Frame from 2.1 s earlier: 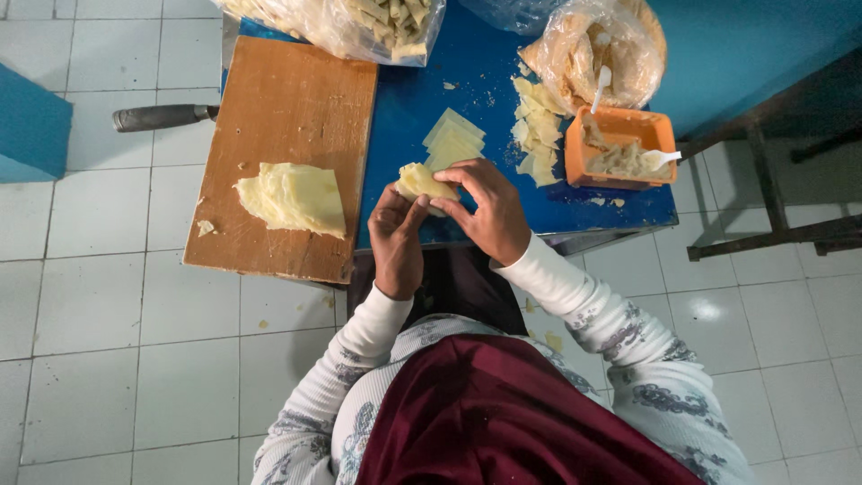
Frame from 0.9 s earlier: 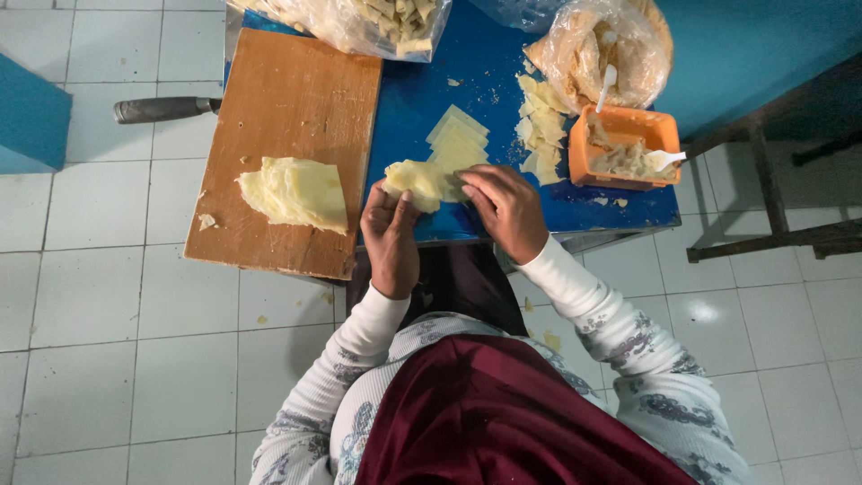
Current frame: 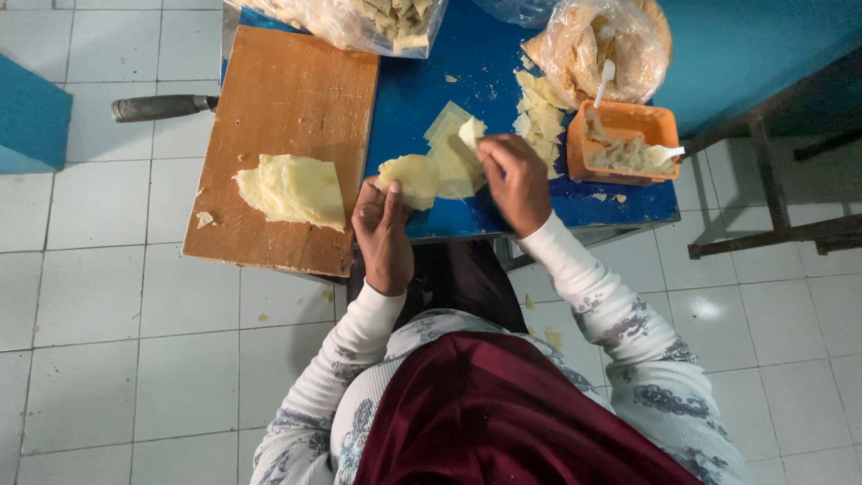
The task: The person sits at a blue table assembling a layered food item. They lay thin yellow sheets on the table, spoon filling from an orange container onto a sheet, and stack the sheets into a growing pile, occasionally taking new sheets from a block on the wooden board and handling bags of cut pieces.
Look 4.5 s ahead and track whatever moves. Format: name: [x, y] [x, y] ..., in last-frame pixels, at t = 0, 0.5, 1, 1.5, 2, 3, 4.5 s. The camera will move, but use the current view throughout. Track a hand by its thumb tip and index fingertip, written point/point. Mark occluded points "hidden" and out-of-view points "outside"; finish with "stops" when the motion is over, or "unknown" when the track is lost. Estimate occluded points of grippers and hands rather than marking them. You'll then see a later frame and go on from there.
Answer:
thin yellow wrapper sheet: hidden hidden [435, 177] [458, 171] [453, 185] [456, 172] hidden
left hand: [393, 184]/[400, 176] [390, 184]/[396, 173] [419, 188]/[420, 179] [397, 182]/[404, 170] [382, 185]/[395, 162] [403, 193]/[389, 192] [467, 241]/[464, 210]
right hand: [485, 155]/[481, 146] [458, 203]/[450, 182] [445, 177]/[446, 174] [485, 162]/[482, 155] [457, 213]/[448, 195] [475, 207]/[469, 196] [483, 191]/[485, 184]

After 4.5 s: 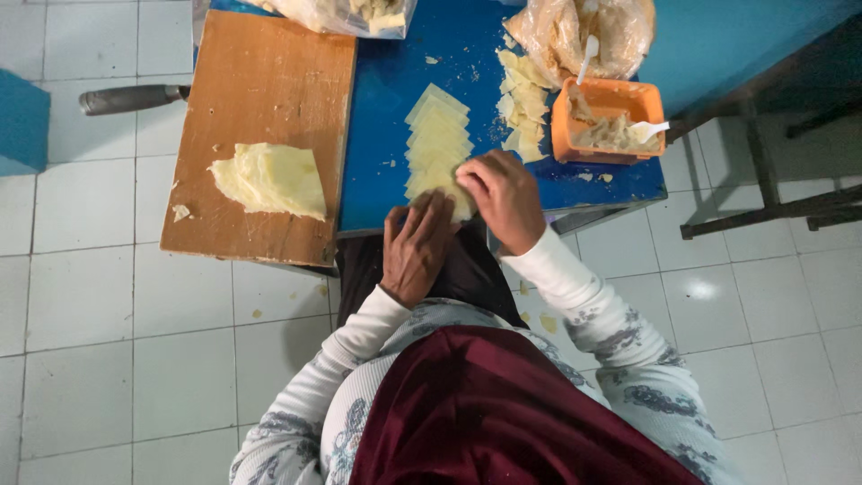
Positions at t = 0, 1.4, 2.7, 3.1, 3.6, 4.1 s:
left hand: [456, 228]/[451, 196] [443, 229]/[447, 201] [440, 226]/[435, 196] [451, 223]/[436, 203] [462, 226]/[442, 200] [444, 198]/[429, 156]
right hand: [470, 176]/[471, 169] [579, 170]/[598, 138] [495, 190]/[450, 168] [483, 183]/[437, 163] [493, 149]/[458, 128] [483, 168]/[444, 141]

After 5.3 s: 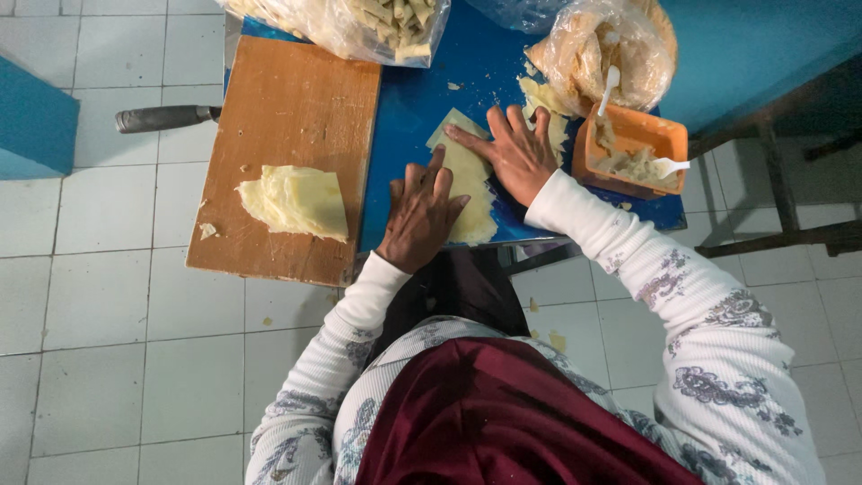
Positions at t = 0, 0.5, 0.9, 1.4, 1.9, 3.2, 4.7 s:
white plastic filling spoon: [609, 86] [609, 86] [609, 86] [609, 86] [606, 87] [626, 89] [480, 224]
left hand: [465, 203]/[447, 179] [470, 198]/[447, 176] [466, 197]/[442, 177] [463, 197]/[441, 175] [461, 200]/[436, 178] [446, 205]/[434, 181] [445, 226]/[440, 219]
right hand: [500, 139]/[447, 127] [513, 110]/[476, 89] [593, 185]/[601, 144] [593, 177]/[592, 167] [587, 101]/[612, 77] [646, 90]/[648, 85] [521, 243]/[509, 229]

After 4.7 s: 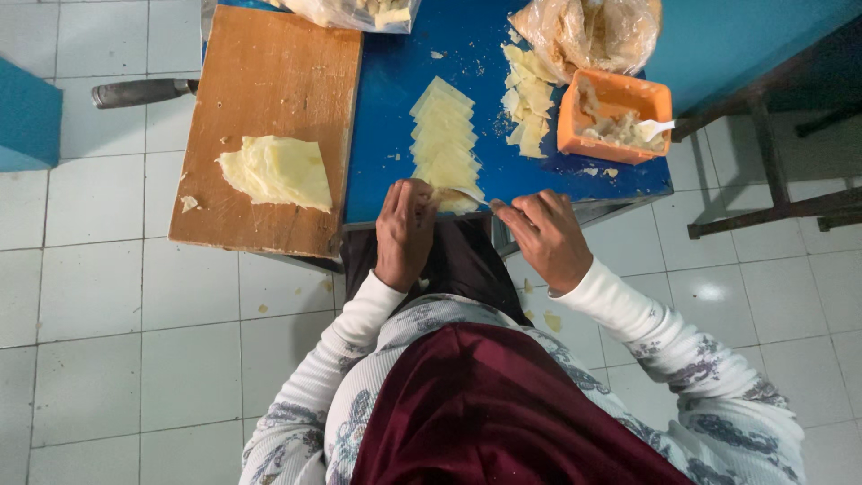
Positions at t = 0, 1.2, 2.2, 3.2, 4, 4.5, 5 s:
white plastic filling spoon: [467, 197] [599, 44] stops
thin yellow wrapper sheet: [451, 195] [454, 197] [451, 198] [444, 194] [448, 184] [447, 176] [443, 166]
left hand: [434, 202]/[428, 194] [437, 208]/[436, 193] [437, 212]/[441, 193] [438, 194]/[440, 191] [438, 191]/[444, 182] [435, 198]/[438, 179] [454, 223]/[456, 187]
right hand: [510, 216]/[497, 203] [478, 224]/[480, 197] [469, 202]/[469, 195] [448, 198]/[452, 186] [458, 189]/[455, 174] [471, 184]/[453, 161] [456, 169]/[443, 152]

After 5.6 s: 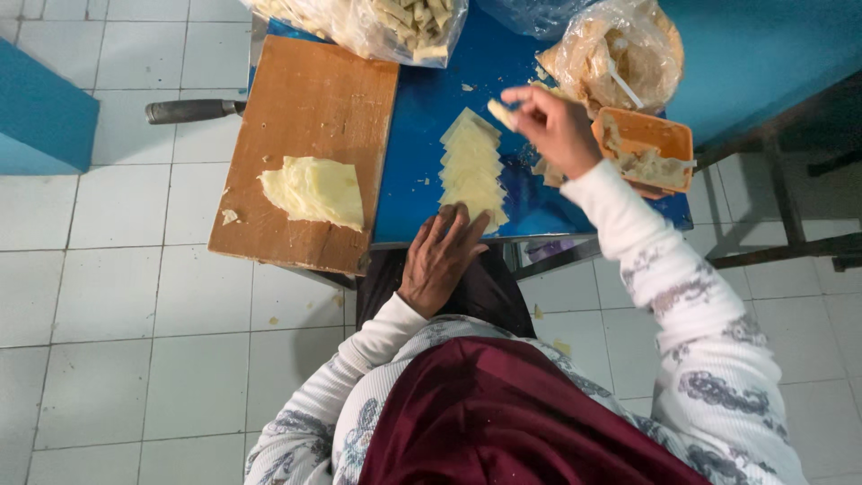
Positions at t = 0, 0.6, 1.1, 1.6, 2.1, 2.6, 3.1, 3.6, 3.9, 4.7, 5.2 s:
white plastic filling spoon: [624, 85] [624, 85] [611, 72] [611, 88] [623, 101] [498, 212] [498, 213] [630, 62] [621, 90] stops
left hand: [482, 250]/[486, 211] [483, 252]/[489, 212] [477, 251]/[484, 212] [475, 251]/[484, 212] [448, 227]/[430, 211] [448, 224]/[445, 219] [456, 218]/[452, 207] [466, 238]/[461, 213] [461, 238]/[461, 221] [467, 242]/[461, 214] [469, 242]/[461, 214]
right hand: [511, 115]/[503, 94] [604, 14]/[601, 10] [624, 81]/[626, 74] [622, 87]/[616, 88] [637, 114]/[634, 105] [522, 222]/[515, 212] [545, 232]/[528, 212] [651, 74]/[645, 68] [514, 218]/[515, 205] [499, 217]/[506, 210] [503, 227]/[492, 208]

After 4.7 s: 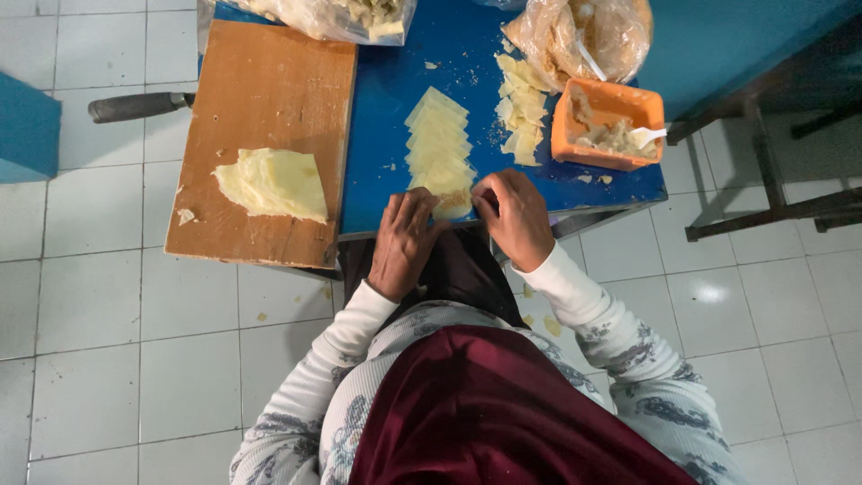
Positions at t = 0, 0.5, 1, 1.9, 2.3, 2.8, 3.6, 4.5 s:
thin yellow wrapper sheet: [448, 201] [448, 202] [449, 198] [442, 197] [440, 197] [441, 194] [435, 160] hidden
left hand: [444, 226]/[436, 198] [446, 226]/[436, 198] [442, 212]/[438, 198] [443, 194]/[440, 193] [438, 187]/[435, 186] [438, 190]/[438, 185] [461, 229]/[448, 190] [464, 237]/[471, 193]
right hand: [476, 199]/[482, 192] [479, 209]/[467, 190] [467, 192]/[464, 185] [457, 197]/[458, 186] [455, 195]/[456, 182] [468, 198]/[454, 180] [462, 161]/[432, 132] outside

